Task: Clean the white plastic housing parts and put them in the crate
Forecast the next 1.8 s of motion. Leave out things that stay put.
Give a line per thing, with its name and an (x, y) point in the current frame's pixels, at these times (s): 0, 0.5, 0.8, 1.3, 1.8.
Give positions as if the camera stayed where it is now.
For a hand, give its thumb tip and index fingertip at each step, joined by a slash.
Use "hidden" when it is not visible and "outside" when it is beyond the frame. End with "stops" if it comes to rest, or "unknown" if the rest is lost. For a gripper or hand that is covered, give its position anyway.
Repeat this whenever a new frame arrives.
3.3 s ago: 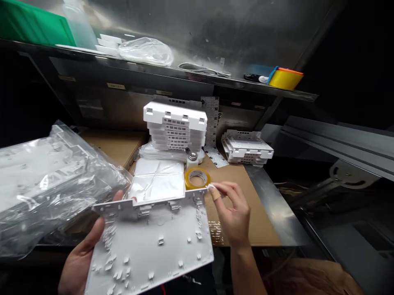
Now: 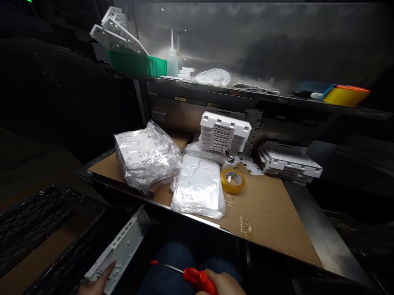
white plastic housing: hidden hidden hidden (273, 260) (275, 242)
red air blow gun: hidden (189, 270) (196, 249) (204, 245) (204, 245)

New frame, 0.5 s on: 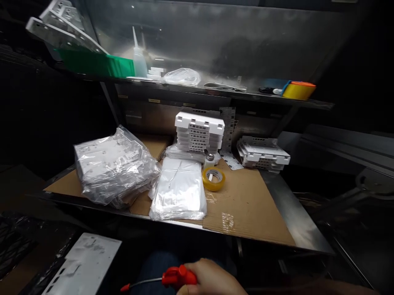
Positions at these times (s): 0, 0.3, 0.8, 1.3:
white plastic housing: hidden hidden (253, 249) (254, 231)
red air blow gun: (175, 277) (181, 253) (189, 248) (189, 248)
right hand: outside/(181, 287) (177, 263)/(173, 243) (290, 258)/(273, 251) (290, 245)/(278, 234)

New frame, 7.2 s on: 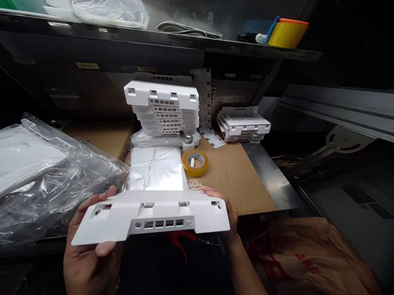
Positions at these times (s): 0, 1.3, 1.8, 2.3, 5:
white plastic housing: (153, 213) (172, 216) (155, 213) (140, 211) (162, 219)
small white cleaning sponge: (193, 162) (193, 162) (199, 164) (209, 167) (221, 190)
left hand: (113, 232)/(100, 196) (107, 215)/(129, 204) unknown
right hand: (208, 205)/(209, 193) (215, 200)/(212, 191) (188, 152)/(190, 150) (208, 172)/(207, 165) (222, 193)/(217, 193)

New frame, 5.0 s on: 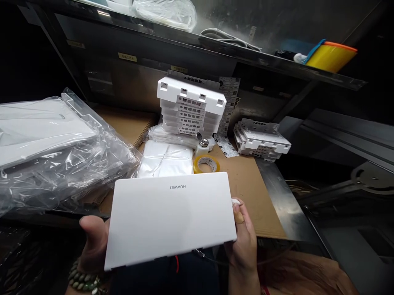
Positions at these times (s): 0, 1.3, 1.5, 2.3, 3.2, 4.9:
white plastic housing: (171, 218) (158, 196) (158, 199) (157, 195) (158, 197) hidden
small white cleaning sponge: (236, 202) (208, 140) (204, 139) (151, 203) (161, 192) (228, 184)
left hand: (87, 212)/(145, 213) (150, 211)/(153, 200) (152, 219)/(157, 203) stops
right hand: (236, 206)/(229, 204) (210, 141)/(207, 140) (207, 138)/(204, 140) (156, 208)/(153, 205) (164, 198)/(159, 195) (234, 175)/(223, 178)

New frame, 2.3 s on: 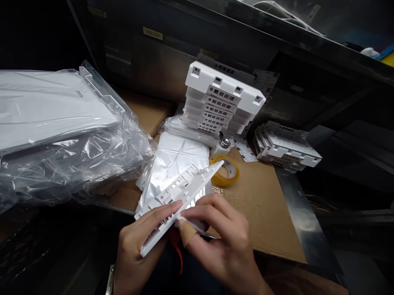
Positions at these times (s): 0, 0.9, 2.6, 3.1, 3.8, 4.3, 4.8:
white plastic housing: (179, 201) (178, 203) hidden hidden (201, 202) (194, 198) (192, 194)
small white cleaning sponge: (179, 217) (189, 202) (274, 206) (273, 199) (271, 234) (160, 263) (167, 264)
right hand: (184, 222)/(181, 219) (192, 209)/(186, 205) (283, 196)/(266, 195) (267, 202)/(268, 195) (274, 233)/(270, 223) (173, 269)/(166, 263) (179, 265)/(173, 260)

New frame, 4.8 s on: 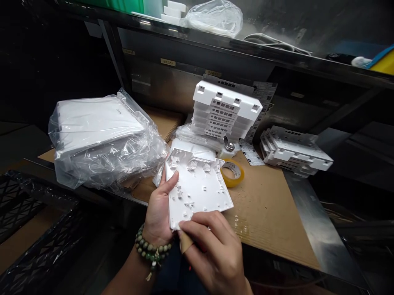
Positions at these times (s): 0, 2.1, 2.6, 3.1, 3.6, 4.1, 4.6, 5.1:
white plastic housing: (198, 187) hidden hidden hidden (198, 232) (192, 187) (189, 213) (189, 213)
small white cleaning sponge: (179, 228) (276, 213) (256, 191) (246, 186) (213, 183) (268, 208) (227, 226) (214, 214)
right hand: (187, 231)/(182, 224) (285, 210)/(271, 203) (258, 196)/(256, 188) (250, 192)/(250, 182) (222, 190)/(218, 184) (283, 214)/(276, 204) (245, 235)/(243, 213) (220, 222)/(217, 215)

